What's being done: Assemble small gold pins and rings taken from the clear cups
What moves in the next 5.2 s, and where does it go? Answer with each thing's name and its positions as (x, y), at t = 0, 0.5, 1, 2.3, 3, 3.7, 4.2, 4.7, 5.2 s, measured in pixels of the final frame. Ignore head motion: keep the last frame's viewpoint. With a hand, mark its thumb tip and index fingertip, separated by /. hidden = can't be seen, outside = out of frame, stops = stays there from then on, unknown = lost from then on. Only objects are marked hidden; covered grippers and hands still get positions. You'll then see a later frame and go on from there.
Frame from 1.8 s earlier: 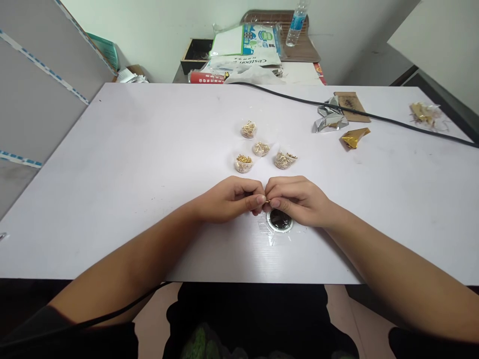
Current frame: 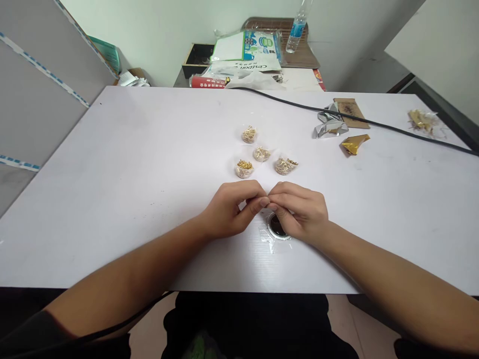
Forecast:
small gold pin with ring: (269, 201) (270, 201) (266, 197) (261, 186) (262, 189) (262, 187) (265, 188) stops
left hand: (270, 201)/(263, 210) (269, 201)/(263, 212) (266, 196)/(260, 207) (263, 182)/(253, 198) (263, 182)/(253, 197) (266, 184)/(254, 199) (266, 184)/(256, 199) (271, 185)/(258, 200) (273, 186)/(258, 200)
right hand: (271, 202)/(265, 209) (271, 203)/(266, 209) (267, 199)/(268, 208) (269, 189)/(263, 186) (268, 191)/(282, 194) (266, 190)/(261, 189) (267, 186)/(267, 190) (267, 181)/(269, 195) (266, 180)/(270, 195)

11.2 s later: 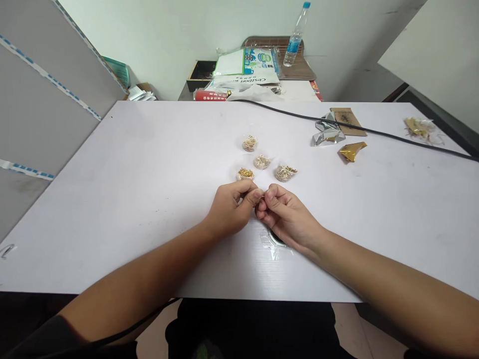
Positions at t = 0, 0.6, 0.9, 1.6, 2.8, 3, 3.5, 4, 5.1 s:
left hand: (266, 191)/(259, 206) (260, 185)/(252, 197) (264, 191)/(259, 194) (268, 197)/(265, 198) (262, 198)/(257, 207) (262, 198)/(257, 207) (259, 197)/(257, 207) (260, 199)/(260, 206) (258, 201)/(254, 209)
right hand: (265, 192)/(270, 203) (267, 192)/(270, 195) (268, 191)/(263, 191) (275, 190)/(273, 185) (270, 191)/(276, 187) (270, 191)/(276, 187) (269, 191)/(275, 187) (269, 192)/(274, 188) (264, 196)/(263, 193)

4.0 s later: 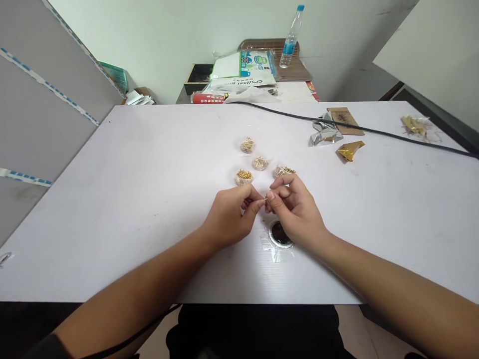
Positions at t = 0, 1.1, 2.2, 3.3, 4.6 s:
small gold pin with ring: (266, 199) (261, 201) (245, 154) (247, 151) hidden
left hand: (259, 201)/(259, 208) (257, 203)/(252, 211) (243, 154)/(239, 157) (246, 150)/(239, 155) (255, 139)/(254, 144)
right hand: (267, 194)/(272, 190) (262, 198)/(262, 195) (311, 154)/(303, 154) (299, 148)/(289, 154) (280, 181)/(283, 150)

